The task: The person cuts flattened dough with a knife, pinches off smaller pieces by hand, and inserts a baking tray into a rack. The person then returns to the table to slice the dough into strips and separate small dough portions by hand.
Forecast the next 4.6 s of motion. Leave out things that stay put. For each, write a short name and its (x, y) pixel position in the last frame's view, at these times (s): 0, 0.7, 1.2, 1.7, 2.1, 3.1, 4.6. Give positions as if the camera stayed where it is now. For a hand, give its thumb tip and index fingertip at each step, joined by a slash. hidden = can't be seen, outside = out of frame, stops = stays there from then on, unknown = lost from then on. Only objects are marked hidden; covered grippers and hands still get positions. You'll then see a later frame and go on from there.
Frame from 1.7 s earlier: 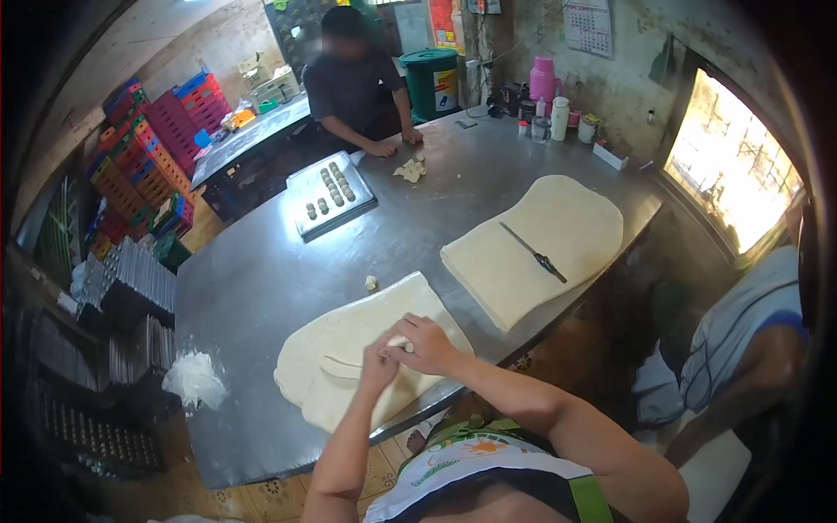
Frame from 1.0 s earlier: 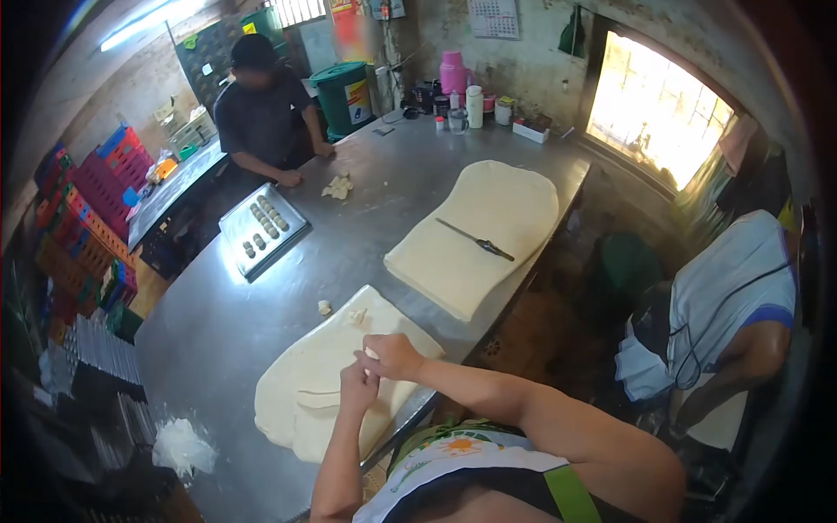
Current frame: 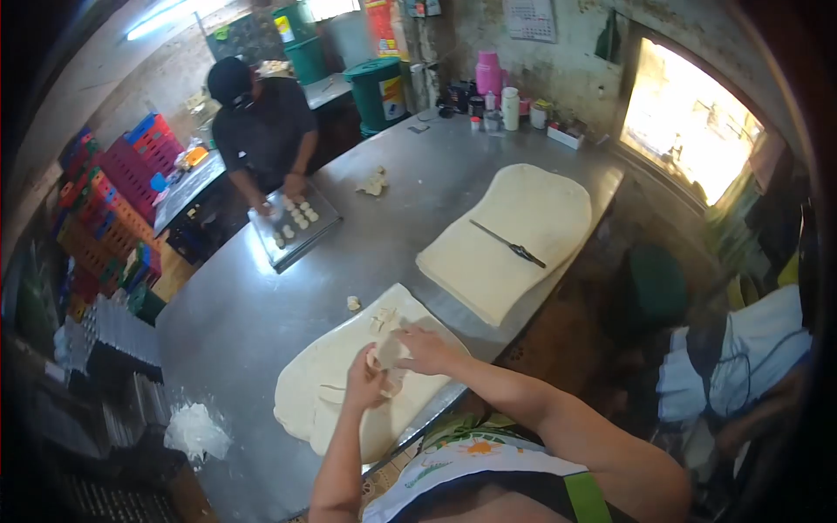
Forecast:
long dough strip: (371, 365) (369, 366) (392, 385) (352, 384) (345, 385) (374, 374) (394, 375)
left hand: (390, 366)/(392, 354) (378, 362)/(375, 345) (398, 383)/(400, 365) (375, 378)/(379, 363) (359, 369)/(355, 349) (379, 376)/(381, 358) (390, 376)/(394, 359)
right hand: (397, 356)/(402, 343) (383, 362)/(385, 351) (403, 353)/(406, 347) (367, 363)/(375, 357) (367, 367)/(364, 353) (373, 383)/(371, 364) (390, 353)/(394, 338)

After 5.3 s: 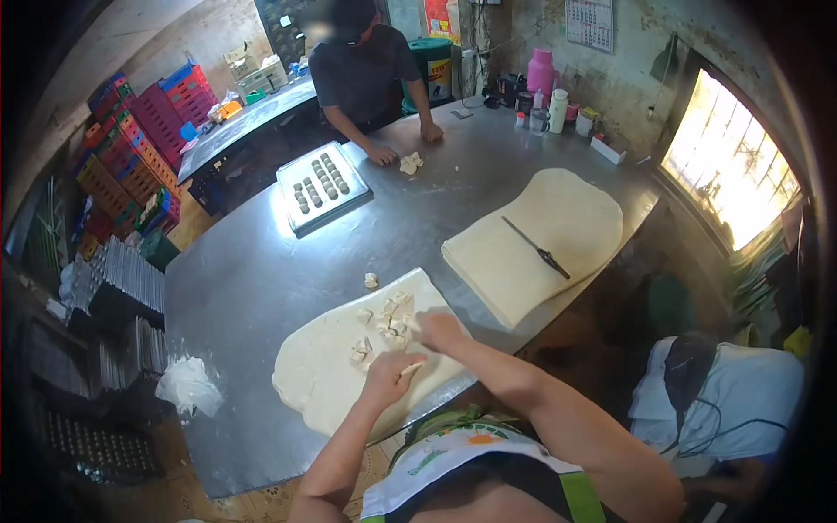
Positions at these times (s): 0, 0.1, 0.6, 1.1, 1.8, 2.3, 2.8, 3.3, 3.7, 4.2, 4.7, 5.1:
long dough strip: (409, 369) (397, 353) (394, 345) (381, 337) (413, 342) (412, 335) hidden hidden hidden hidden hidden hidden
handful of dough pieces: (391, 320) (391, 320) (391, 320) (391, 320) (391, 320) (391, 320) (390, 318) (395, 280) (401, 190) stops
small dough piece: hidden hidden hidden hidden hidden hidden hidden hidden (363, 238) (376, 213) (349, 326) (355, 383)
left hand: (407, 359)/(413, 348) (399, 354)/(404, 343) (391, 361)/(397, 349) (390, 337)/(391, 320) (417, 348)/(419, 334) (403, 327)/(406, 308) (393, 358)/(389, 346) (383, 274)/(372, 255) (382, 253)/(369, 235) (394, 216)/(384, 209) (366, 325)/(356, 322) (367, 381)/(359, 384)
right hand: (412, 338)/(421, 324) (409, 338)/(416, 322) (391, 342)/(398, 331) (379, 349)/(382, 334) (416, 349)/(414, 338) (412, 340)/(412, 329) (413, 339)/(415, 315) (384, 284)/(384, 245) (406, 240)/(402, 227) (473, 327)/(474, 316) (480, 341)/(478, 335) (451, 314)/(443, 308)

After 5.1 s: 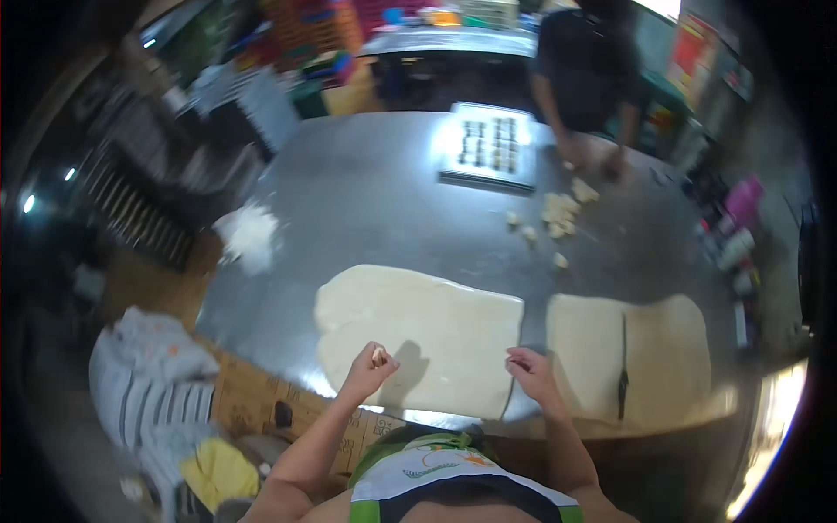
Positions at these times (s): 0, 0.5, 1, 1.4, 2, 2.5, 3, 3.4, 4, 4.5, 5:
small dough piece: (379, 356) (280, 421) (190, 440) (177, 425) (140, 376) (131, 336) hidden hidden hidden hidden hidden
left hand: (391, 362)/(382, 359) (290, 420)/(284, 422) (196, 432)/(194, 439) (181, 417)/(179, 421) (143, 370)/(142, 374) (134, 332)/(134, 335) (146, 318)/(147, 319) (143, 319)/(146, 320) (128, 290)/(128, 292) stops
right hand: (507, 366)/(507, 354) (356, 374)/(352, 361) (225, 389)/(221, 383) (178, 356)/(178, 353) (158, 307)/(160, 306) (153, 295)/(157, 292) (162, 264)/(166, 261) (153, 245)/(156, 247) (155, 225)/(159, 224) (152, 222)/(154, 219) (153, 232)/(154, 231)

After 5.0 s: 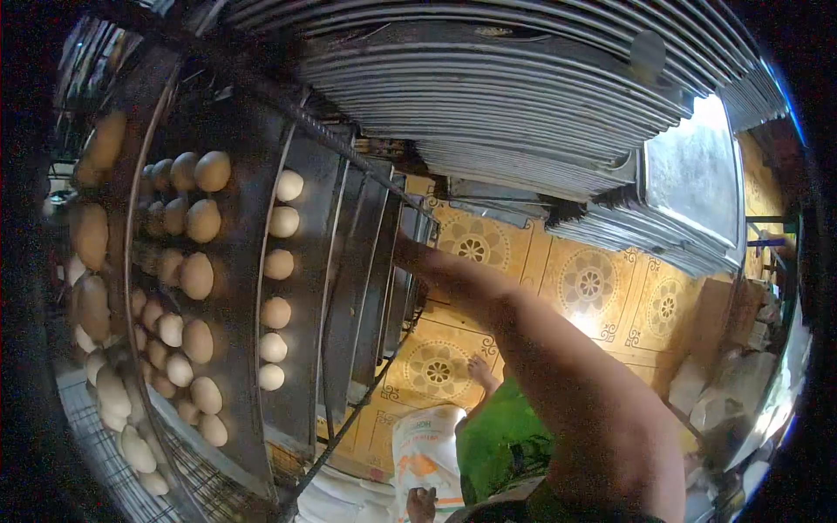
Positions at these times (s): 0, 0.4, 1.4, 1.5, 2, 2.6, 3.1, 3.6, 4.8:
small dough piece: hidden hidden (578, 399) (607, 421) (562, 429) (661, 362) (715, 438) (726, 474) hidden
left hand: (431, 491)/(425, 494) (401, 468)/(398, 471) (578, 405)/(575, 396) (606, 431)/(602, 421) (566, 440)/(558, 437) (658, 375)/(651, 371) (711, 444)/(711, 440) (721, 481)/(722, 476) unknown
right hand: (366, 284)/(359, 271) (414, 287)/(409, 272) (624, 487)/(621, 486) (626, 488)/(623, 487) (632, 484)/(629, 481) (658, 489)/(658, 485) (624, 509)/(620, 508) (686, 499)/(684, 496) unknown

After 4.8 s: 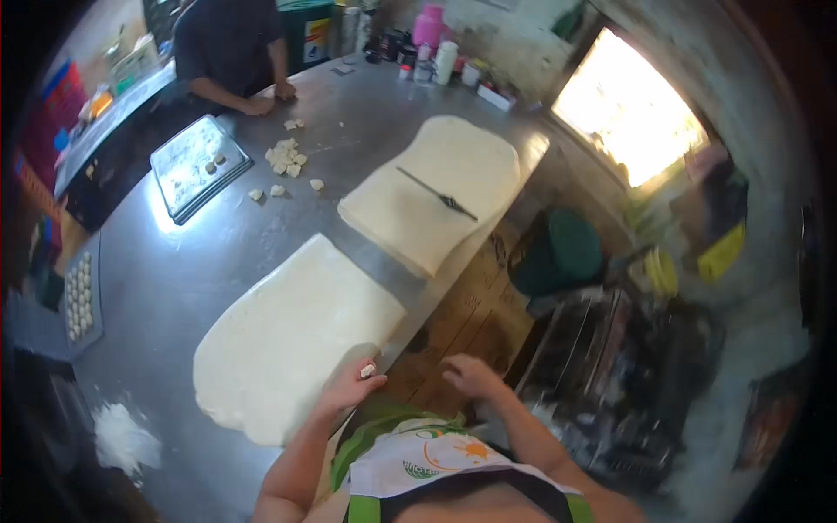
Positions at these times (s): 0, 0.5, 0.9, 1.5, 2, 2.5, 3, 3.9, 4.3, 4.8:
black-handled knife: (438, 194) (438, 194) (430, 187) (402, 224) (347, 204) (489, 308) (354, 199) (399, 210) (390, 223) (465, 221)
small dough piece: (368, 370) (362, 303) (378, 281) (332, 265) (335, 207) (335, 230) (379, 338) (423, 321) (389, 308) (461, 284)
left hand: (388, 379)/(377, 377) (378, 305)/(370, 302) (394, 284)/(389, 279) (346, 263)/(339, 268) (340, 209)/(332, 208) (345, 228)/(336, 230) (384, 332)/(379, 326) (433, 320)/(425, 315) (396, 308)/(390, 300) (471, 285)/(460, 275)
right hand: (447, 374)/(447, 361) (463, 228)/(464, 225) (442, 205)/(440, 206) (428, 241)/(426, 241) (373, 221)/(356, 200) (511, 318)/(487, 298) (382, 213)/(366, 194) (436, 224)/(418, 205) (424, 232)/(405, 213) (501, 241)/(492, 218)

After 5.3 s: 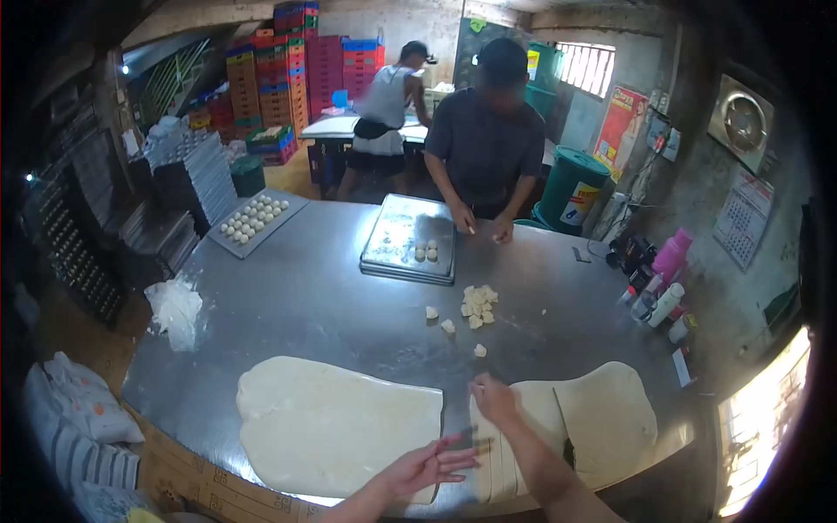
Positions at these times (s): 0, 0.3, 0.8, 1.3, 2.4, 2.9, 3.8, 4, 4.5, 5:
long dough strip: (480, 447) (482, 453) (499, 451) (461, 464) (468, 474) (443, 449) (463, 461) (465, 452) (453, 440) (468, 466)
left hand: (437, 435)/(465, 435) (454, 442)/(448, 425) (460, 461)/(445, 440) (488, 484)/(497, 458) (513, 474)/(529, 461) (474, 441)/(484, 424) (484, 449)/(486, 431) (486, 433)/(488, 414) (472, 440)/(478, 435) (496, 466)/(504, 445)
right hand: (471, 387)/(479, 385) (462, 415)/(469, 401) (543, 444)/(558, 428) (483, 457)/(488, 452) (494, 431)/(500, 420) (468, 428)/(475, 414) (476, 430)/(484, 416) (475, 440)/(479, 421) (469, 428)/(477, 414) (481, 429)/(488, 416)

